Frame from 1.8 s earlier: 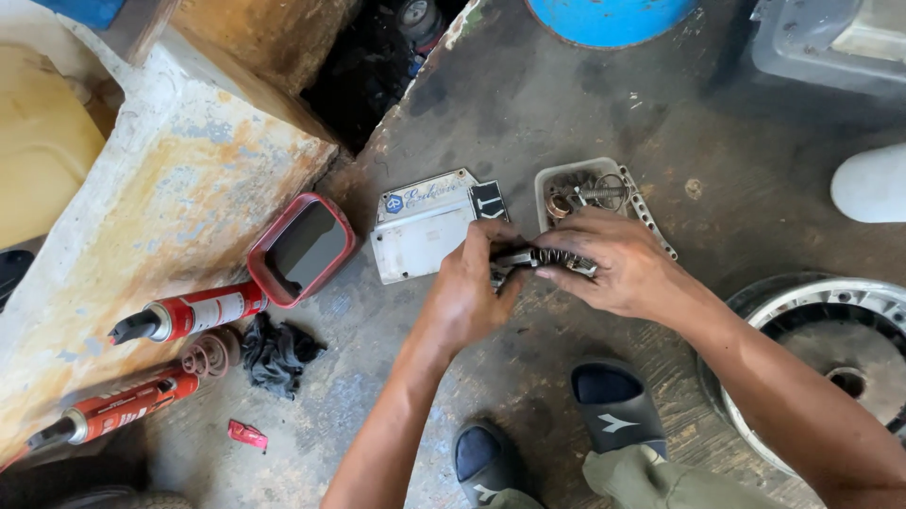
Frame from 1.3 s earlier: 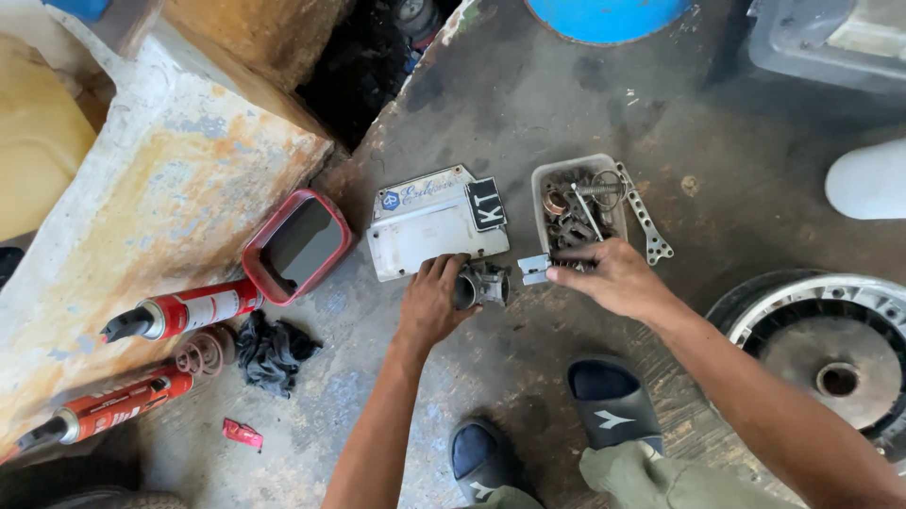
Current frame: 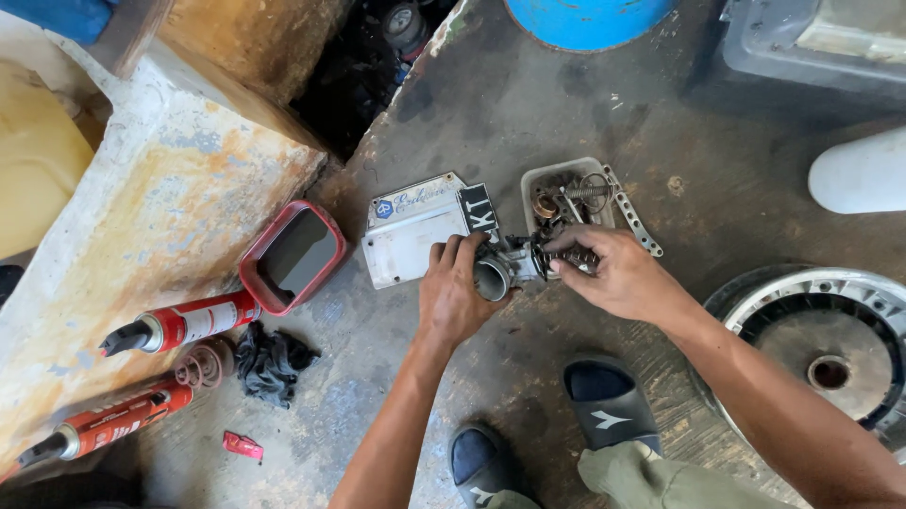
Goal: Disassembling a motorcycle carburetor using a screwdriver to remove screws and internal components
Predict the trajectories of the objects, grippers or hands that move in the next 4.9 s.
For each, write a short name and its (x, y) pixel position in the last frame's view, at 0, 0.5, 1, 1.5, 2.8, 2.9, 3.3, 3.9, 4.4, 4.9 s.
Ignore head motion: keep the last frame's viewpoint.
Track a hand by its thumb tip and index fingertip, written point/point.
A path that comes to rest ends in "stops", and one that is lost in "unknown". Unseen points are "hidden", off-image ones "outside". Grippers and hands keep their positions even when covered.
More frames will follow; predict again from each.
grey metal carburetor body: (503, 269) (514, 266) (512, 263) (515, 261) (458, 232) (459, 232) (407, 228) (397, 269) (432, 267) (451, 287)
throttle slide with coil spring: (561, 257) (562, 260) (557, 247) (550, 229) (445, 199) (444, 199) (376, 199) (373, 236) (421, 240) (455, 261)
left hand: (506, 296)/(483, 237) (521, 299)/(492, 235) (534, 294)/(493, 231) (544, 288)/(506, 206) (477, 249)/(424, 208) (476, 251)/(423, 209) (443, 245)/(381, 206) (442, 289)/(383, 237) (467, 292)/(417, 240) (477, 316)/(436, 260)
right hand: (560, 272)/(555, 256) (554, 271)/(554, 245) (548, 251)/(572, 232) (552, 243)/(556, 195) (668, 203)/(632, 185) (659, 205)/(626, 188) (655, 200)/(627, 187) (581, 239)/(574, 196) (601, 254)/(601, 233) (611, 214)/(622, 202)

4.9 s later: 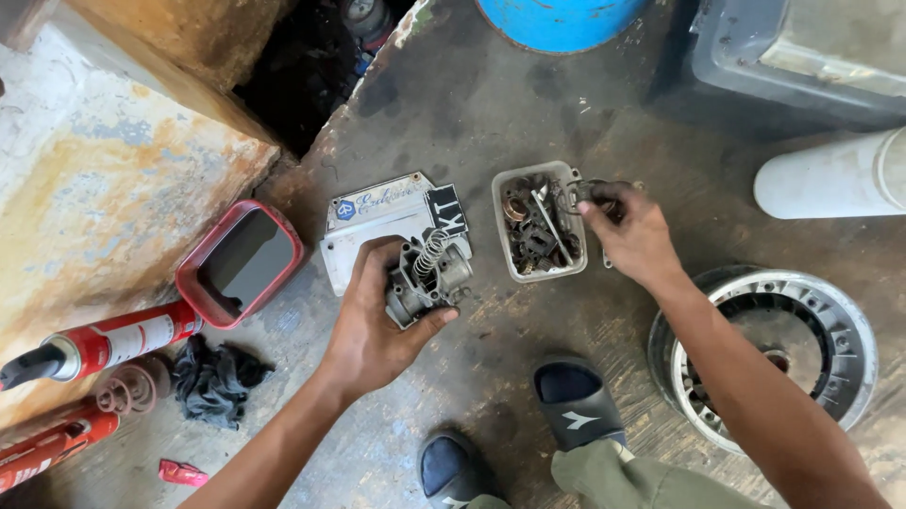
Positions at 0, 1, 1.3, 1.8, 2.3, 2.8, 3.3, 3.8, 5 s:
grey metal carburetor body: (426, 280) (424, 277) (426, 280) (432, 283) (438, 279) (432, 280) (439, 286) (452, 294) (463, 325)
throttle slide with coil spring: (432, 252) (422, 250) (427, 254) (432, 260) (437, 248) (430, 246) (441, 254) (461, 261) (470, 277)
small grey carburetor top cap: hidden hidden hidden hidden hidden hidden (550, 182) (557, 168) (479, 238)
metal hose clamp ring: (579, 197) (551, 197) (550, 235) (549, 241) (548, 248) (548, 248) (548, 248) (548, 248) hidden
left hand: (453, 311)/(411, 250) (452, 308)/(407, 251) (455, 311)/(409, 255) (459, 316)/(416, 259) (468, 309)/(425, 253) (462, 309)/(418, 252) (465, 317)/(426, 259) (477, 326)/(438, 264) (475, 365)/(460, 286)
right hand: (583, 210)/(593, 198) (541, 223)/(555, 200) (545, 273)/(548, 236) (547, 210)/(547, 207) (539, 224)/(547, 215) (536, 222)/(549, 211) (549, 197)/(561, 188) (561, 179)/(562, 151) (502, 250)/(494, 222)

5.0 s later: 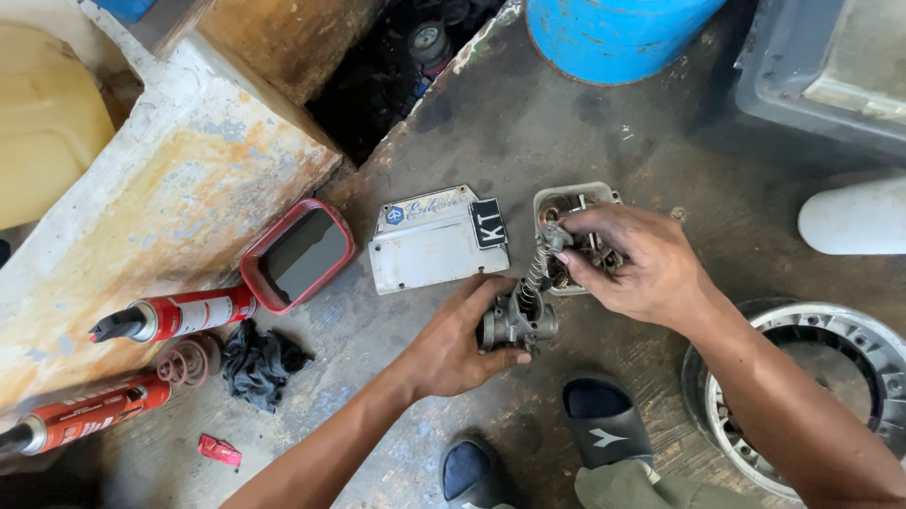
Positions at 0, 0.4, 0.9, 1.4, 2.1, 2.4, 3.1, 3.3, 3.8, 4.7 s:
throttle slide with coil spring: (535, 274) (531, 274) (538, 279) (539, 294) (536, 285) (536, 287) hidden hidden hidden hidden
small grey carburetor top cap: (553, 238) (564, 236) (552, 239) (548, 270) (545, 268) (548, 272) (544, 280) (542, 283) stops
left hand: (526, 360)/(519, 284) (521, 358)/(519, 282) (525, 366)/(522, 291) (528, 364)/(521, 278) (541, 349)/(525, 254) (536, 344)/(517, 242) (525, 336)/(528, 249) (527, 339)/(535, 257) (528, 342)/(532, 265) (526, 339)/(530, 268)
right hand: (573, 252)/(572, 224) (574, 256)/(582, 221) (572, 251)/(566, 221) (575, 278)/(554, 256) (551, 294)/(549, 263) (562, 286)/(557, 257) (551, 296)/(558, 273) (548, 293)/(551, 269) (543, 325)/(557, 272) (553, 311)/(542, 291)

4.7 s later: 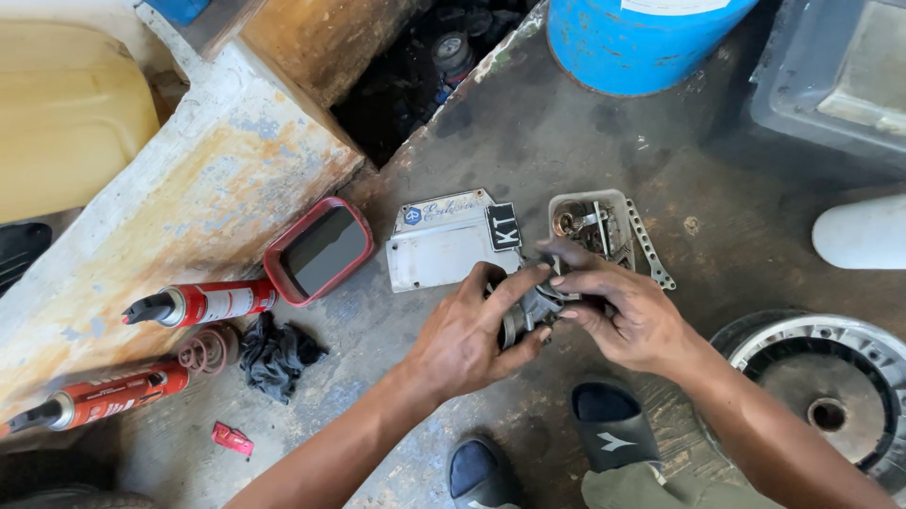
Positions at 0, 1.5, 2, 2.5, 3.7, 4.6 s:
grey metal carburetor body: (531, 311) (527, 318) (536, 321) (536, 316) (535, 320) (514, 293)
small grey carburetor top cap: (548, 283) (536, 285) (536, 286) (539, 297) (547, 299) (531, 276)
left hand: (538, 334)/(543, 264) (549, 345)/(533, 263) (547, 348)/(537, 268) (546, 347)/(546, 274) (541, 346)/(544, 272) (511, 315)/(526, 253)
right hand: (564, 307)/(554, 287) (570, 312)/(573, 284) (580, 302)/(552, 263) (612, 288)/(602, 264) (584, 311)/(573, 300) (549, 271)/(563, 290)

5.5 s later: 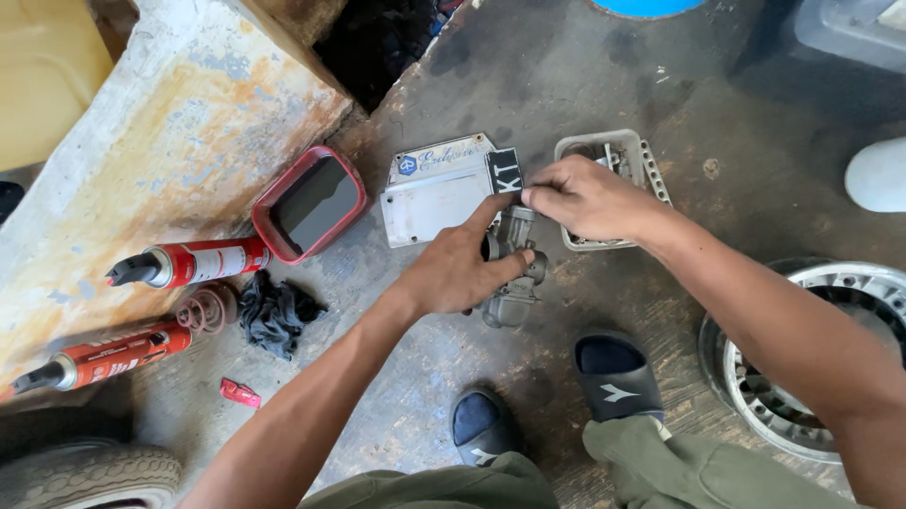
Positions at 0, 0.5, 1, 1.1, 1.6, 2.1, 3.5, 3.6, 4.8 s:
grey metal carburetor body: (511, 271) (518, 290) (476, 242) (470, 236) (480, 236) (483, 236) (482, 243) (485, 243) outside
small grey carburetor top cap: (521, 212) (526, 225) (457, 195) (454, 192) (465, 191) (462, 177) (454, 195) (459, 193) outside
thin metal screw: hidden hidden hidden hidden hidden (531, 259) (509, 266) (511, 266) hidden
left hand: (532, 258)/(518, 202) (544, 254)/(521, 224) (473, 190)/(470, 195) (455, 188)/(464, 210) (465, 186)/(476, 212) (455, 193)/(459, 172) (476, 238)/(449, 179) (478, 233)/(448, 171) outside
right hand: (536, 197)/(567, 219) (516, 200)/(563, 228) (539, 228)/(540, 233) (530, 285)/(528, 273) (521, 293)/(516, 286) (545, 269)/(552, 261) (517, 249)/(510, 248) (520, 245)/(513, 246) outside

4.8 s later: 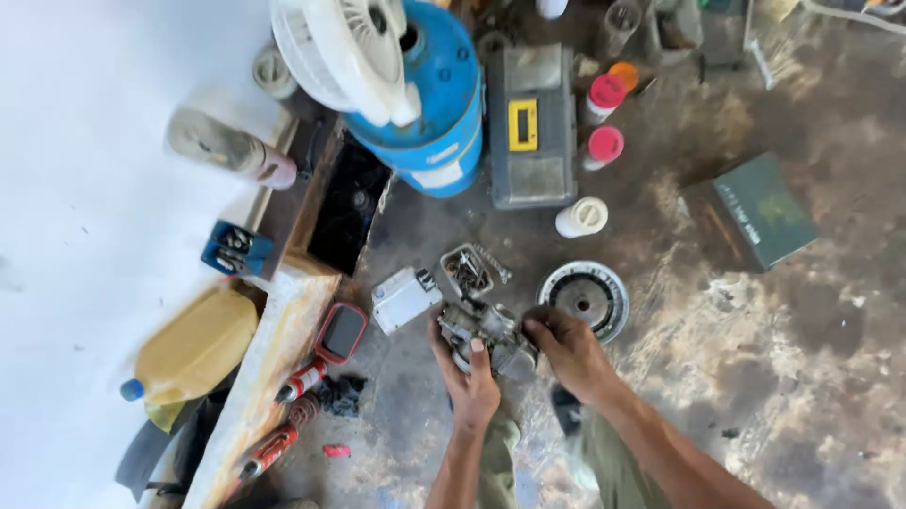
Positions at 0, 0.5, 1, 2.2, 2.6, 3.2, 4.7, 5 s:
grey metal carburetor body: (484, 339) (614, 228) (742, 91) outside outside outside outside outside
small grey carburetor top cap: (449, 318) (576, 205) (690, 68) outside outside outside outside outside
left hand: (475, 344)/(440, 311) (610, 229)/(559, 204) (728, 90)/(666, 73) outside outside outside outside outside
right hand: (531, 326)/(520, 328) (673, 221)/(656, 220) (814, 78)/(783, 93) outside outside outside outside outside

